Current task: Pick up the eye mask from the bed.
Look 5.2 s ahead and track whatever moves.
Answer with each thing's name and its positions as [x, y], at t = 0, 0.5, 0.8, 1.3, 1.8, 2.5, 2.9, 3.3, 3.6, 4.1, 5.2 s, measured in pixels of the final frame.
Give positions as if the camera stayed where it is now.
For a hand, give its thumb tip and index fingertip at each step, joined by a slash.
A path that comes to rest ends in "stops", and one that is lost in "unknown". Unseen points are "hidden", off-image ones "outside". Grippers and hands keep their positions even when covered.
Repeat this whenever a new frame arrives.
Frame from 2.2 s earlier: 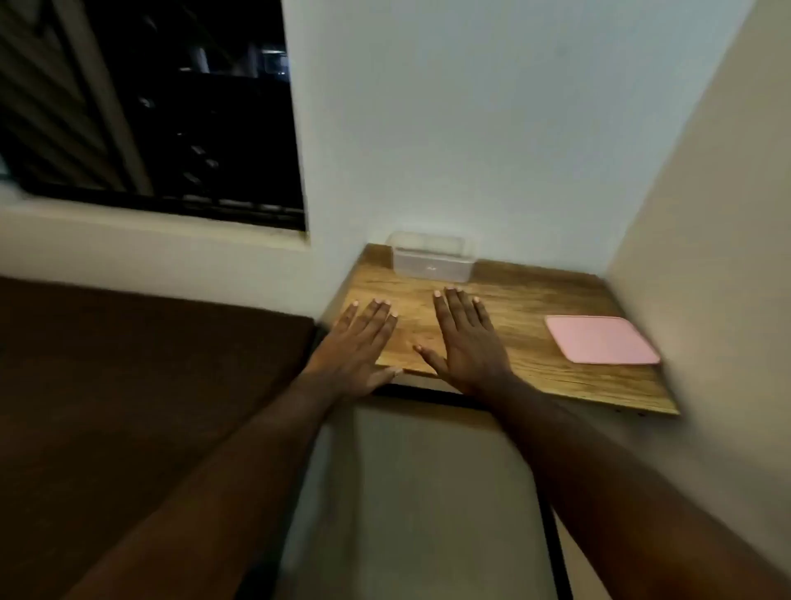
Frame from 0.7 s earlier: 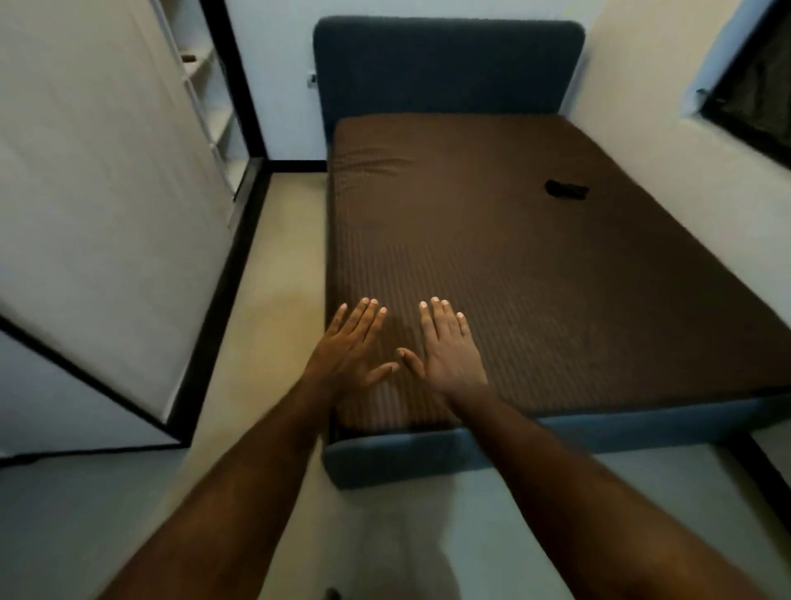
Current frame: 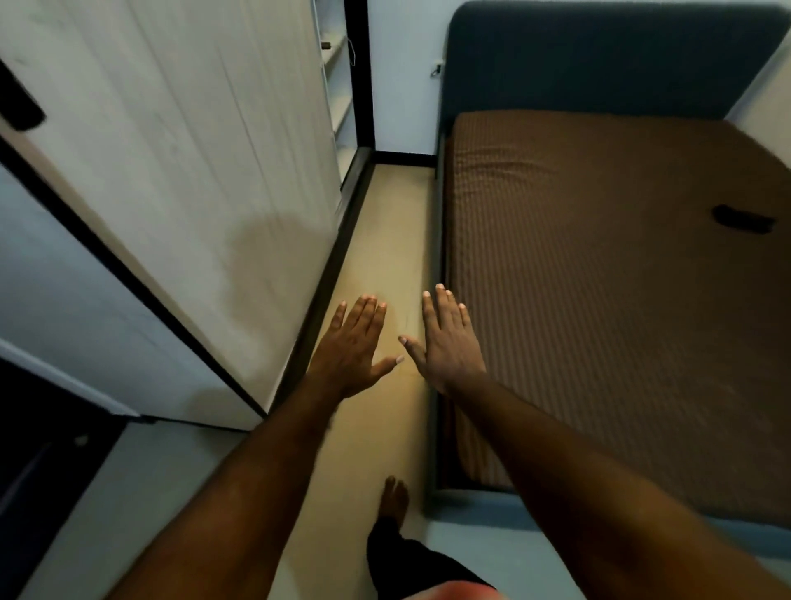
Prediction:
left hand: [400, 354]/[380, 306] [396, 231]/[386, 200] [403, 183]/[398, 157] [420, 131]/[425, 114] [458, 102]/[462, 93] [505, 77]/[522, 72] [534, 78]/[559, 75] [563, 83]/[587, 73] [591, 86]/[616, 76] [648, 131]/[672, 126] [690, 208]/[706, 206]
right hand: [402, 333]/[428, 291] [404, 226]/[431, 202] [410, 182]/[436, 165] [431, 131]/[457, 122] [469, 100]/[495, 100] [516, 81]/[542, 81] [549, 84]/[575, 86] [568, 88]/[594, 95] [582, 90]/[611, 93] [641, 131]/[668, 138] [695, 213]/[725, 221]

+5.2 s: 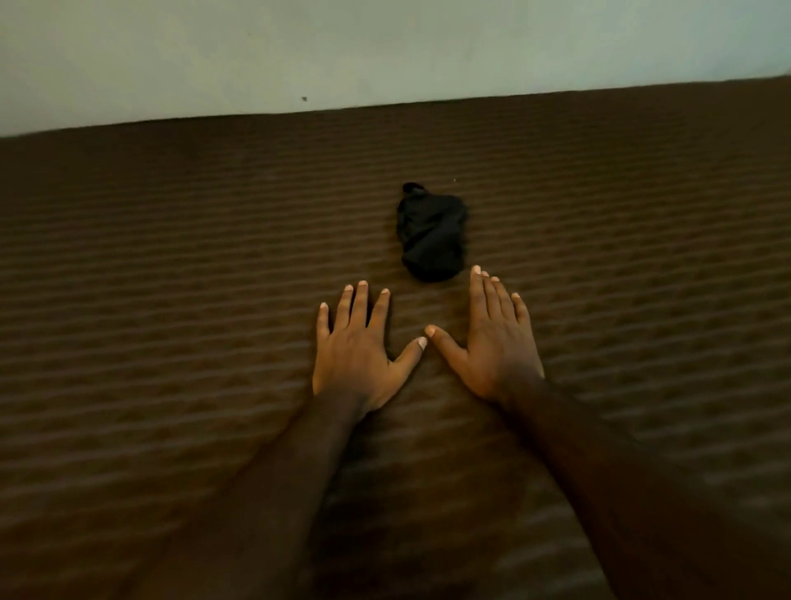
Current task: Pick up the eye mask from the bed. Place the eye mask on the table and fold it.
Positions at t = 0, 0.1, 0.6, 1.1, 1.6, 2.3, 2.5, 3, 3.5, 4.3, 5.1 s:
black eye mask: [431, 233] [431, 233] [412, 246] [405, 318] [402, 333] [434, 391] [451, 468] outside hidden hidden hidden
left hand: [423, 335]/[384, 286] [424, 300]/[380, 270] [376, 261]/[379, 265] [371, 325]/[391, 316] [378, 328]/[394, 320] [370, 388]/[372, 376] [378, 448]/[366, 437] outside unknown
right hand: [431, 324]/[478, 267] [430, 313]/[481, 255] [445, 294]/[488, 253] [456, 288]/[461, 301] [443, 300]/[453, 312] [508, 401]/[518, 361] [548, 501]/[545, 466] outside unknown

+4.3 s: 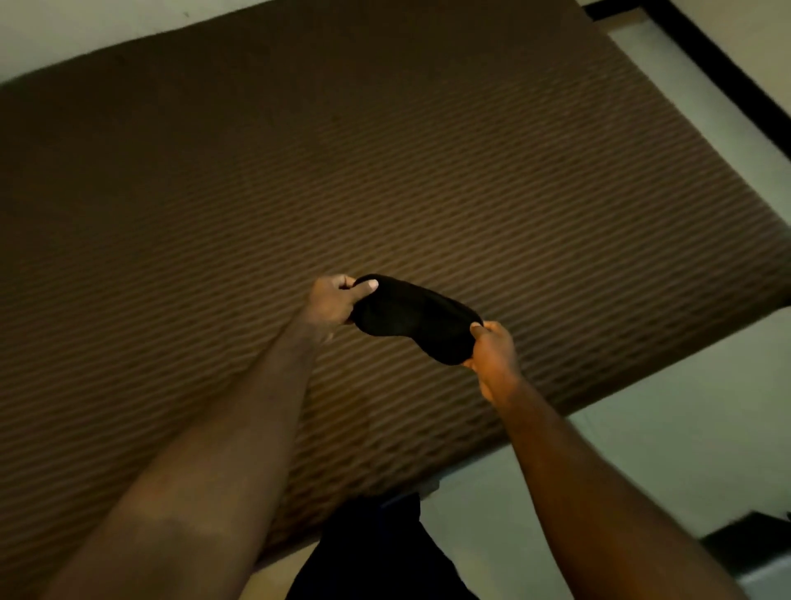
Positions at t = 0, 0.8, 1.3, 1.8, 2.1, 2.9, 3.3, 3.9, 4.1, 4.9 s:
black eye mask: [418, 315] [571, 420] outside outside outside outside outside outside outside outside
left hand: [375, 282]/[363, 294] [495, 360]/[508, 352] [787, 330]/outside outside outside outside outside outside outside outside
right hand: [473, 327]/[468, 326] [674, 465]/[663, 436] outside outside outside outside outside outside outside outside

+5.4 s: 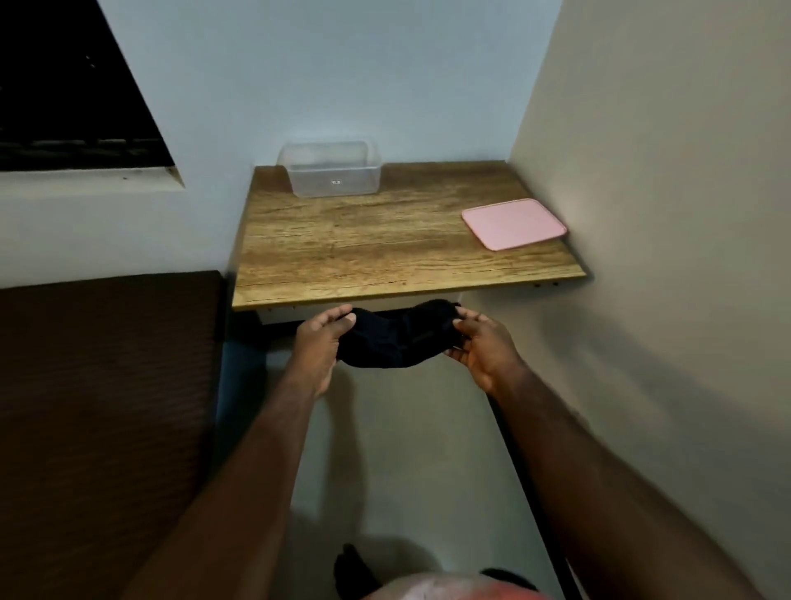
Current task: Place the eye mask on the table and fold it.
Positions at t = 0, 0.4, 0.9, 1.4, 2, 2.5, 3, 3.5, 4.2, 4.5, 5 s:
black eye mask: [398, 335] [368, 295] [373, 263] [375, 257] [368, 263] [376, 263] [365, 261] [360, 264] [360, 266] [366, 257] [365, 262]
left hand: [354, 319]/[355, 308] [321, 289]/[322, 276] [331, 258]/[332, 253] [359, 264]/[345, 250] [356, 271]/[345, 256] [356, 270]/[345, 258] [351, 266]/[338, 252] [354, 274]/[334, 255] [353, 277]/[335, 258] [345, 276]/[332, 256] [335, 267]/[330, 255]
right hand: [457, 326]/[448, 311] [420, 284]/[417, 276] [416, 250]/[415, 248] [413, 237]/[413, 239] [387, 252]/[403, 238] [411, 250]/[415, 251] [389, 236]/[393, 233] [375, 251]/[389, 238] [374, 263]/[388, 244] [324, 278]/[332, 257] [342, 272]/[350, 251]

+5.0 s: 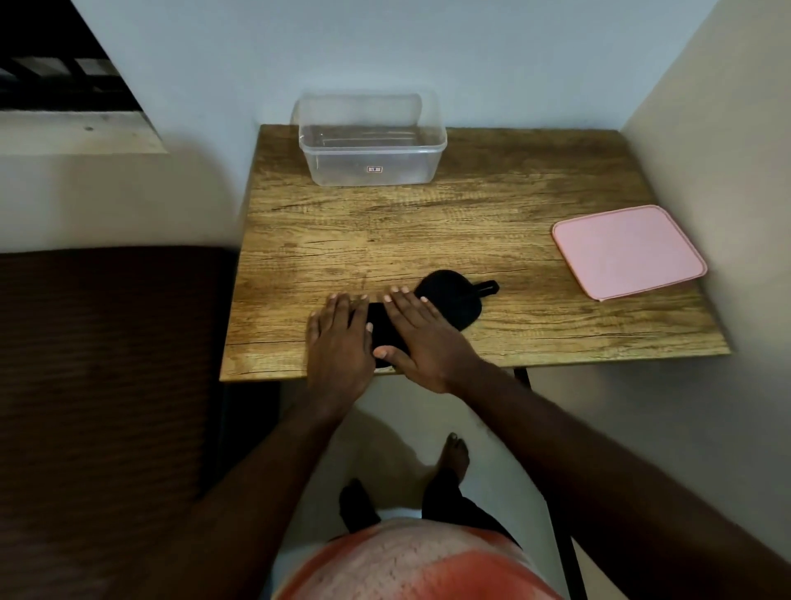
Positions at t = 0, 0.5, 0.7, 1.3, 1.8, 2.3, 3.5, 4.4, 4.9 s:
left hand: [368, 325]/[360, 297] [355, 325]/[353, 290] [407, 310]/[407, 280] [456, 310]/[451, 283] [456, 292]/[449, 296] [453, 287]/[447, 289] [457, 294]/[456, 291] [459, 304]/[451, 299] [453, 297]/[446, 298]
right hand: [379, 346]/[390, 295] [460, 290]/[478, 258] [469, 296]/[481, 267] [485, 290]/[480, 282] [484, 282]/[479, 269] [484, 285]/[478, 278] [475, 287]/[487, 270] [477, 300]/[467, 293] [479, 296]/[470, 285]

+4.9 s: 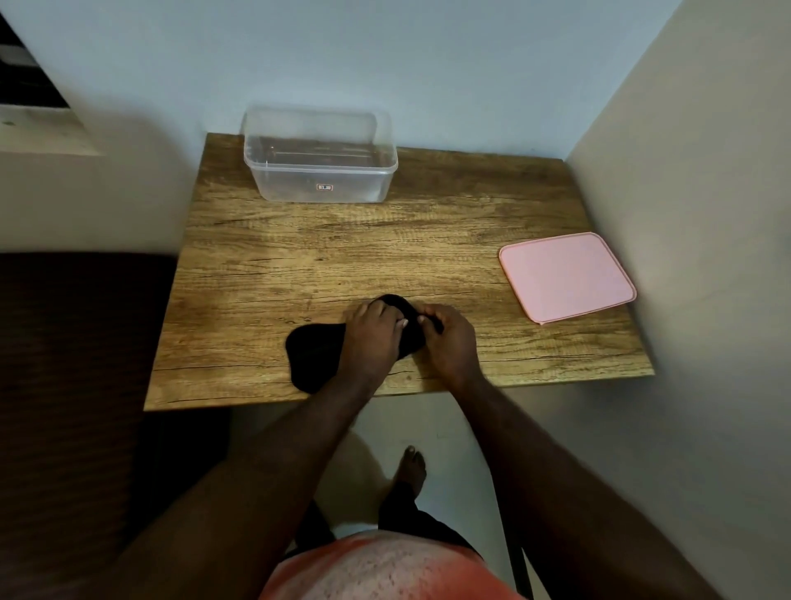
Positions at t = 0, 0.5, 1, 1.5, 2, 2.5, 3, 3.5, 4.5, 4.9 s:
black eye mask: [355, 343] [354, 343] [353, 342] [359, 341] [328, 351] [316, 354] [308, 359] [307, 359] [317, 357] [320, 341]
left hand: [400, 320]/[394, 320] [402, 326]/[401, 325] [406, 353]/[393, 322] [353, 315]/[361, 320] [311, 335]/[310, 331] [281, 361]/[280, 354] [277, 365]/[273, 353] [301, 368]/[290, 331] [313, 347]/[299, 322] [314, 337]/[306, 323]
right hand: [425, 319]/[417, 307] [418, 322]/[414, 312] [411, 320]/[415, 320] [394, 312]/[409, 297] [351, 337]/[350, 318] [348, 356]/[334, 325] [322, 370]/[312, 331] [308, 383]/[320, 330] [328, 375]/[343, 326] [334, 350]/[352, 295]

